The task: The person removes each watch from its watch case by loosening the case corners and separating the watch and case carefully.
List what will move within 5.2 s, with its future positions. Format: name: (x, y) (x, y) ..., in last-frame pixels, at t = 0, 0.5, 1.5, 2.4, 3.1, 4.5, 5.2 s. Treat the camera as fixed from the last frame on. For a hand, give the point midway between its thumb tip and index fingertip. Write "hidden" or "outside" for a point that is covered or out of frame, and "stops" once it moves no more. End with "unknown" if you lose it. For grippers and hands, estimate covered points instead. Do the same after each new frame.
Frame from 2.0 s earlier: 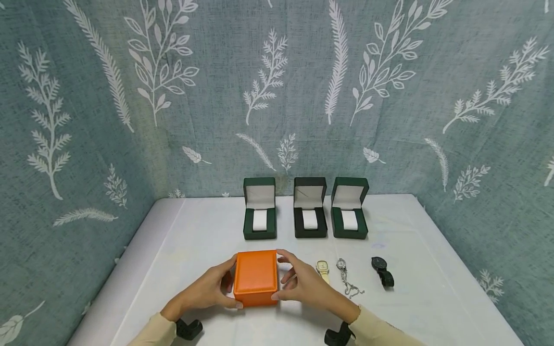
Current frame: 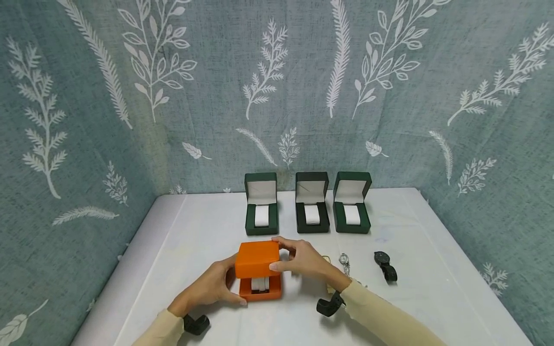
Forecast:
right hand: (265, 250) (263, 243) (266, 229) (271, 259) (265, 269) stops

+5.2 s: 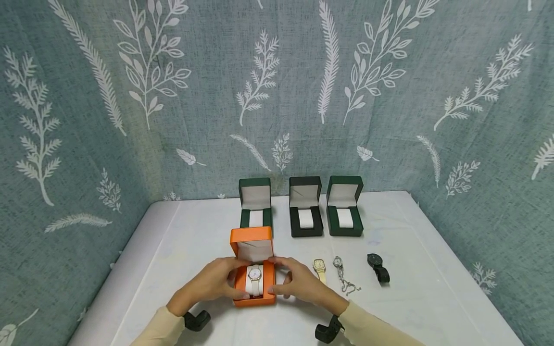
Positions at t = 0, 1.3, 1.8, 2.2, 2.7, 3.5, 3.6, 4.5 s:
white-strapped wristwatch: (255, 275) (253, 273) (253, 273) (256, 272) (258, 272) (263, 273) stops
right hand: (261, 273) (261, 273) (261, 273) (253, 272) (247, 276) (251, 278) stops

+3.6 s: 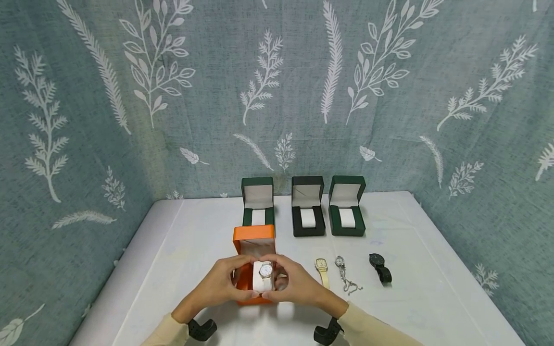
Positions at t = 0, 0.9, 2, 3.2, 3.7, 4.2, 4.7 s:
white-strapped wristwatch: (266, 272) (268, 272) (290, 265) (290, 268) stops
left hand: (253, 276) (250, 276) (243, 273) stops
right hand: (254, 276) (257, 274) (279, 264) (283, 266) (278, 269) stops

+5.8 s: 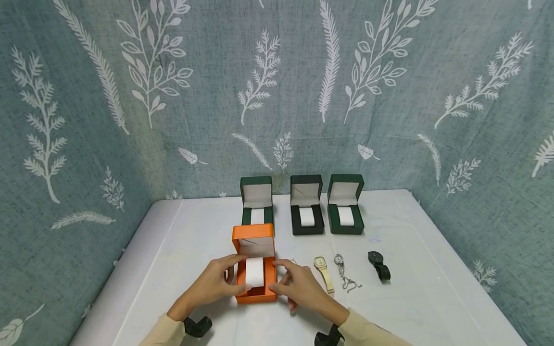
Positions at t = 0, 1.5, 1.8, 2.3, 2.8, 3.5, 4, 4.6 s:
orange watch box: (255, 263) (255, 263) (255, 262) (255, 262) (255, 263) (235, 251) (219, 237) (209, 224)
white watch cushion: (255, 272) (256, 275) (256, 275) (256, 275) (256, 275) (237, 262) (220, 249) (210, 236)
left hand: (244, 270) (246, 271) (247, 273) (231, 271) (233, 274) (214, 263) (198, 250) (189, 237)
right hand: (263, 274) (262, 274) (263, 274) (265, 276) (264, 279) (245, 266) (229, 252) (218, 237)

